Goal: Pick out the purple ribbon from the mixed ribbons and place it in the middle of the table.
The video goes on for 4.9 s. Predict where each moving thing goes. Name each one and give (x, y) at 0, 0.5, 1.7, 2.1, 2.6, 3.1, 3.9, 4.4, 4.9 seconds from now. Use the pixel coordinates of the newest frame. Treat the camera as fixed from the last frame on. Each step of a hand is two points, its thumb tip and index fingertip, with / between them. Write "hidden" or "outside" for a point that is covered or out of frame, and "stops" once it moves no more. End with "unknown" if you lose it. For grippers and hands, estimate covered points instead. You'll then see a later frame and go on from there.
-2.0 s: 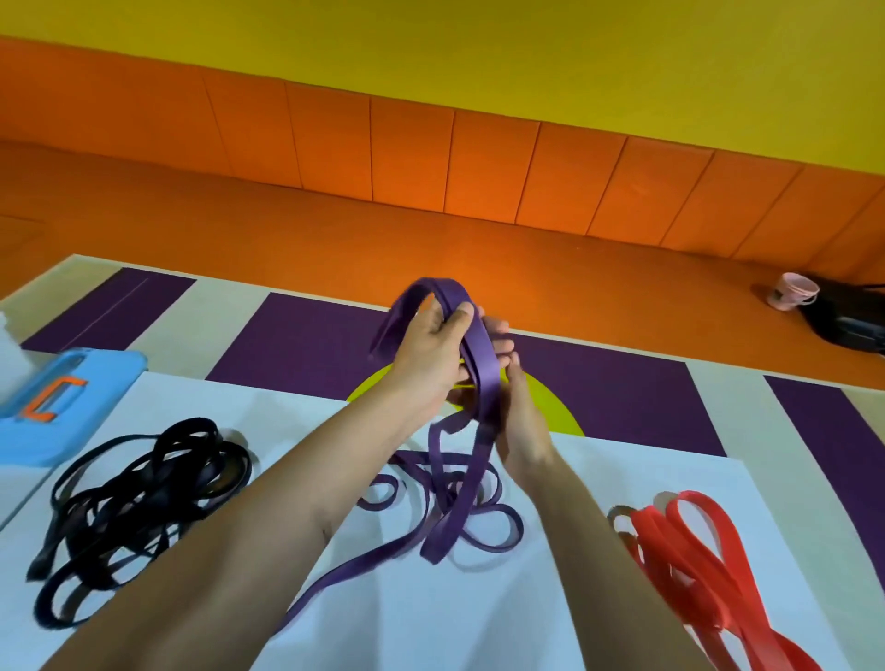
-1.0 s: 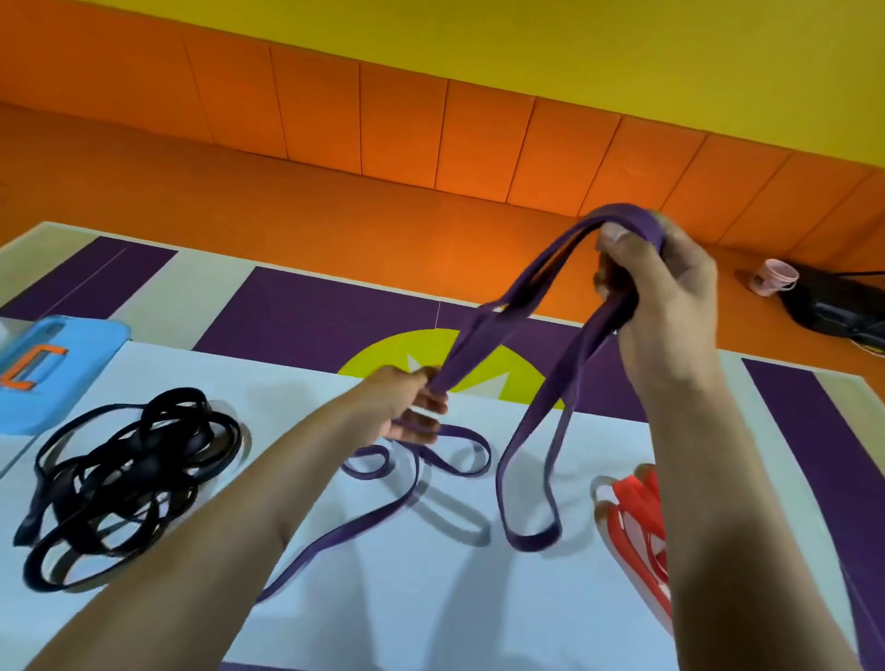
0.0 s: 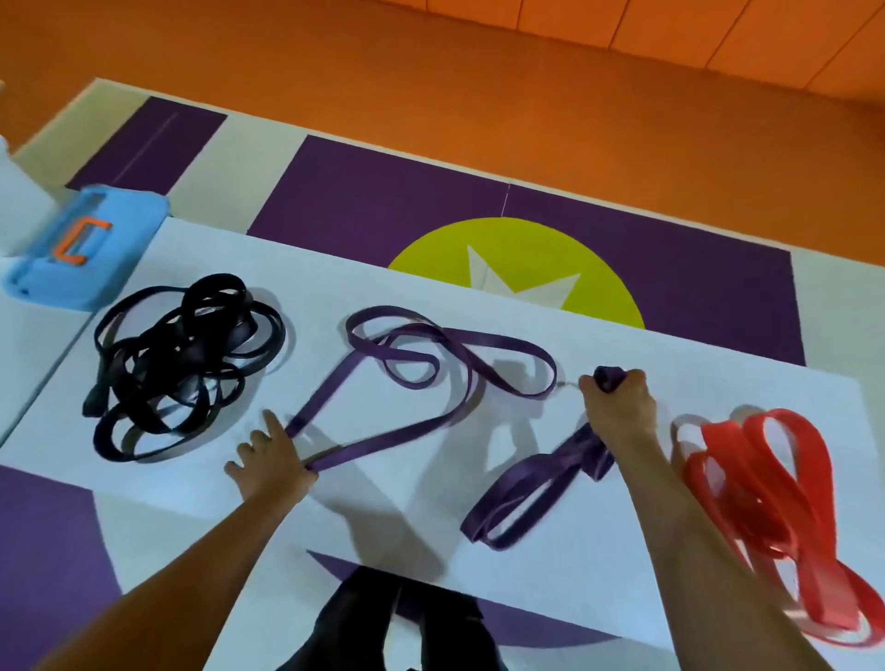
wide purple ribbon: (546, 477) (561, 471) (553, 466) (556, 457) (557, 462) (567, 471) (503, 445) (198, 481) outside
narrow purple ribbon: (408, 374) (437, 340) (441, 375) (469, 353) (492, 344) (488, 360) (249, 537) hidden hidden
left hand: (315, 477)/(264, 423) (399, 401)/(384, 422) (375, 449)/(388, 391) (397, 391)/(460, 333) (422, 391)/(455, 321) (425, 383)/(421, 366) (279, 473)/(265, 446) outside outside
right hand: (588, 379)/(610, 389) (552, 399)/(569, 408) (530, 433)/(570, 382) (592, 445)/(568, 392) (605, 499)/(578, 452) (608, 499)/(594, 470) (511, 458)/(529, 447) (206, 487)/(201, 479) outside

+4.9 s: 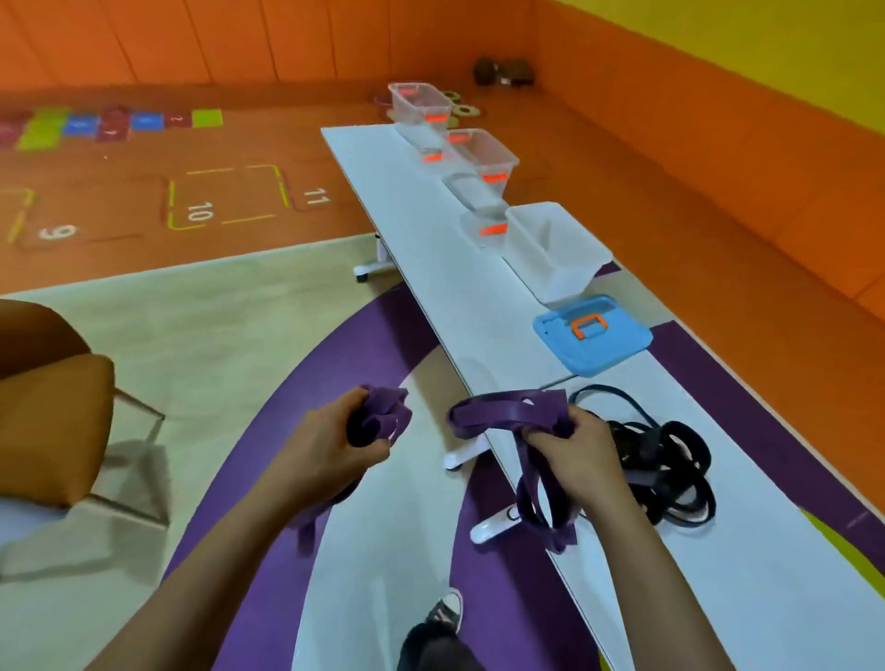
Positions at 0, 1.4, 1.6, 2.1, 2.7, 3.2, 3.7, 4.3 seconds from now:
wide purple ribbon: (532, 443) (369, 92) (375, 80) (384, 60) (375, 67) (397, 95) (426, 151) (416, 174)
narrow purple ribbon: (362, 436) (296, 39) (310, 24) outside (340, 3) (369, 17) (398, 103) (400, 159)
left hand: (383, 443)/(377, 422) (311, 74)/(311, 62) (324, 53)/(323, 44) (344, 12)/(348, 4) (354, 38)/(358, 32) (380, 55)/(386, 46) (400, 136)/(403, 130) (395, 188)/(412, 180)
right hand: (525, 430)/(528, 420) (376, 105)/(377, 102) (383, 93)/(382, 89) (390, 72)/(392, 72) (386, 84)/(390, 84) (412, 117)/(414, 116) (426, 169)/(433, 174) (410, 188)/(437, 192)

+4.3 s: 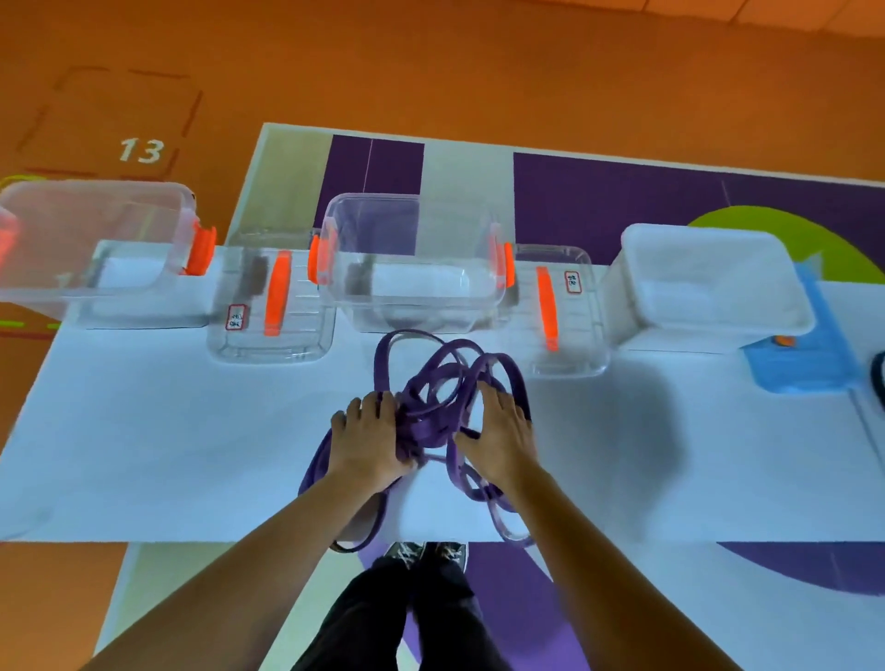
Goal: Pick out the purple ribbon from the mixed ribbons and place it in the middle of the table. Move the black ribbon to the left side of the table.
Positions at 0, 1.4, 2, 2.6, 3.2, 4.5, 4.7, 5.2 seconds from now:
wide purple ribbon: (477, 422) (475, 400) stops
narrow purple ribbon: (394, 429) (351, 488) stops
left hand: (421, 460)/(391, 402) outside outside outside outside outside outside outside
right hand: (455, 434)/(481, 382) outside outside outside outside outside outside outside

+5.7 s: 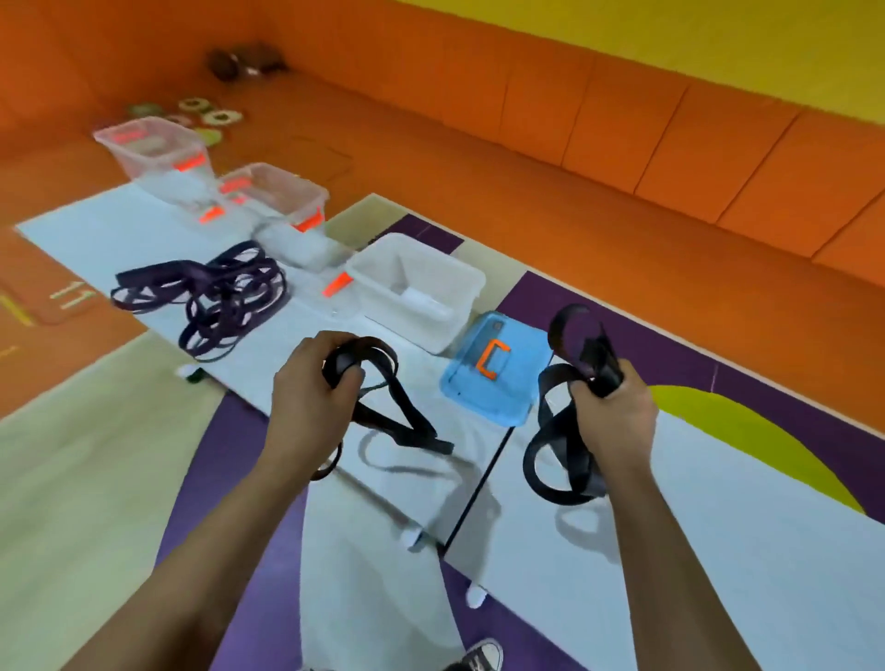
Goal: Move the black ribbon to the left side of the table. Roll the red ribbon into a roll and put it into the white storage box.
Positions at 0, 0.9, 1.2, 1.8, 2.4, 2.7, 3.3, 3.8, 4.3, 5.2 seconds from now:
wide black ribbon: (574, 408) (99, 318) (39, 215) (38, 136) (109, 204) (128, 228) (115, 224) (113, 226) (113, 226) hidden
narrow black ribbon: (373, 394) outside outside outside (61, 186) (85, 211) (82, 216) (94, 214) (94, 214) hidden
left hand: (349, 369)/(360, 343) outside outside outside (40, 153)/(40, 143) (59, 181)/(59, 178) (35, 191)/(50, 190) (44, 170)/(61, 168) (63, 227)/(81, 223) (271, 382)/(288, 386)
right hand: (580, 385)/(591, 375) (47, 273)/(52, 257) outside outside (87, 166)/(92, 163) (86, 196)/(127, 184) (87, 183)/(109, 178) (68, 184)/(86, 173) (72, 254)/(101, 244) (262, 447)/(296, 447)

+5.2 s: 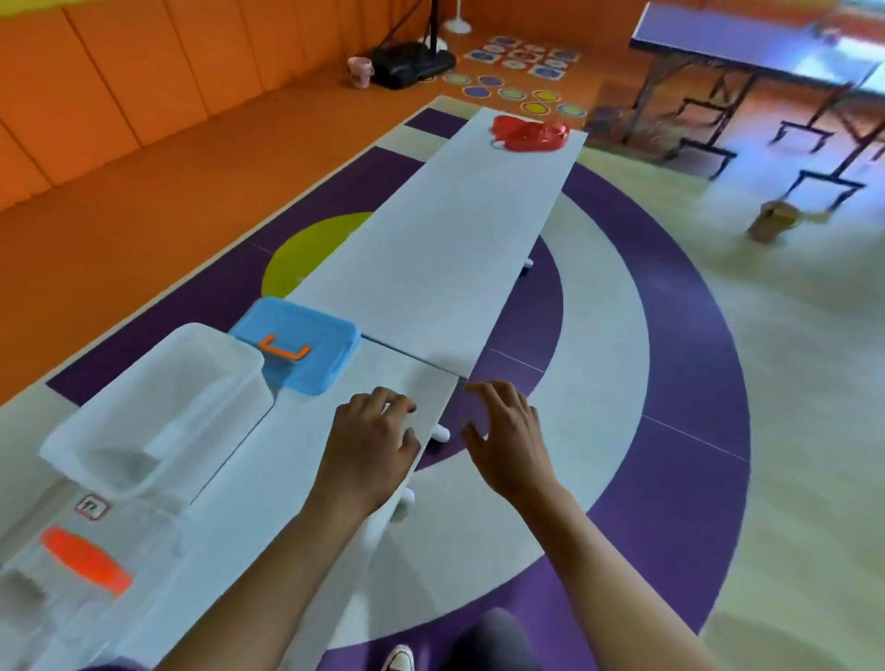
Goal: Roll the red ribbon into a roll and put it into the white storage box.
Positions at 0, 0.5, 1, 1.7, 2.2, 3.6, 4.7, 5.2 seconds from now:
wide red ribbon: (530, 134) (530, 134) (530, 134) (530, 134) (530, 134) (541, 131) (556, 192) (568, 266)
left hand: (403, 433)/(407, 413) (544, 263)/(541, 258) (570, 183)/(568, 181) (560, 136)/(557, 132) (553, 140)/(540, 118) (535, 136)/(534, 125) (582, 195)/(558, 187) (596, 271)/(567, 263)
right hand: (466, 425)/(466, 388) (583, 267)/(582, 248) (600, 182)/(598, 170) (584, 123)/(579, 117) (564, 131)/(559, 110) (556, 133)/(549, 129) (555, 179)/(545, 178) (570, 249)/(550, 252)

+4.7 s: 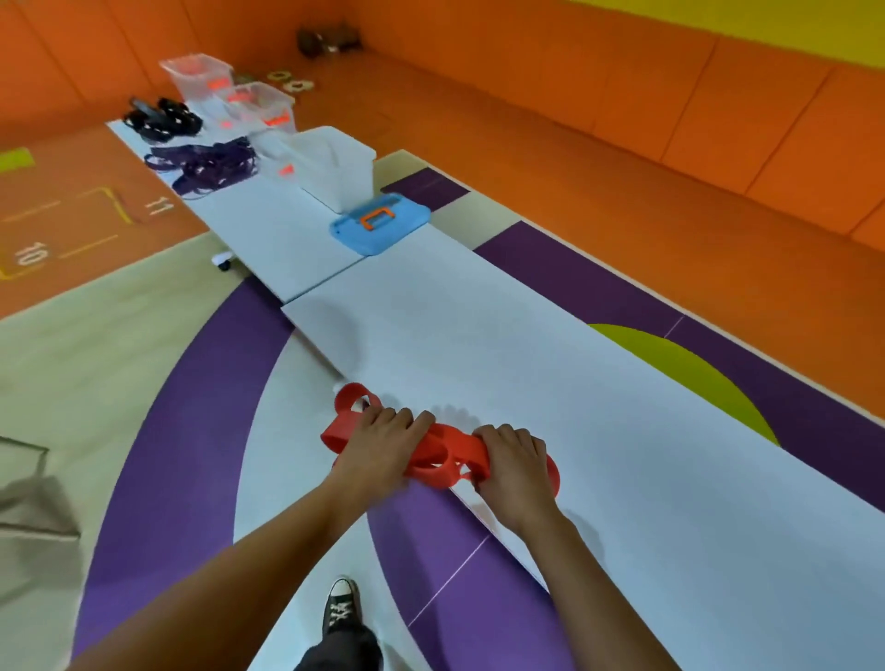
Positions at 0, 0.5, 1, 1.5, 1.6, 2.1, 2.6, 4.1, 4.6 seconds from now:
wide red ribbon: (440, 451) (272, 369) (258, 280) (266, 235) (266, 237) (261, 233) (257, 224) (224, 170) (218, 140)
left hand: (398, 478)/(423, 429) (238, 390)/(256, 343) (223, 296)/(245, 264) (236, 234)/(261, 219) (234, 235)/(261, 222) (227, 228)/(245, 209) (224, 181)/(226, 170) (224, 128)/(231, 109) (200, 68)/(210, 51)
right hand: (474, 465)/(473, 438) (284, 372)/(297, 348) (267, 284)/(284, 267) (277, 247)/(294, 236) (282, 245)/(295, 236) (291, 240)/(308, 237) (323, 246)/(336, 242) (253, 146)/(269, 133) (220, 123)/(238, 127)

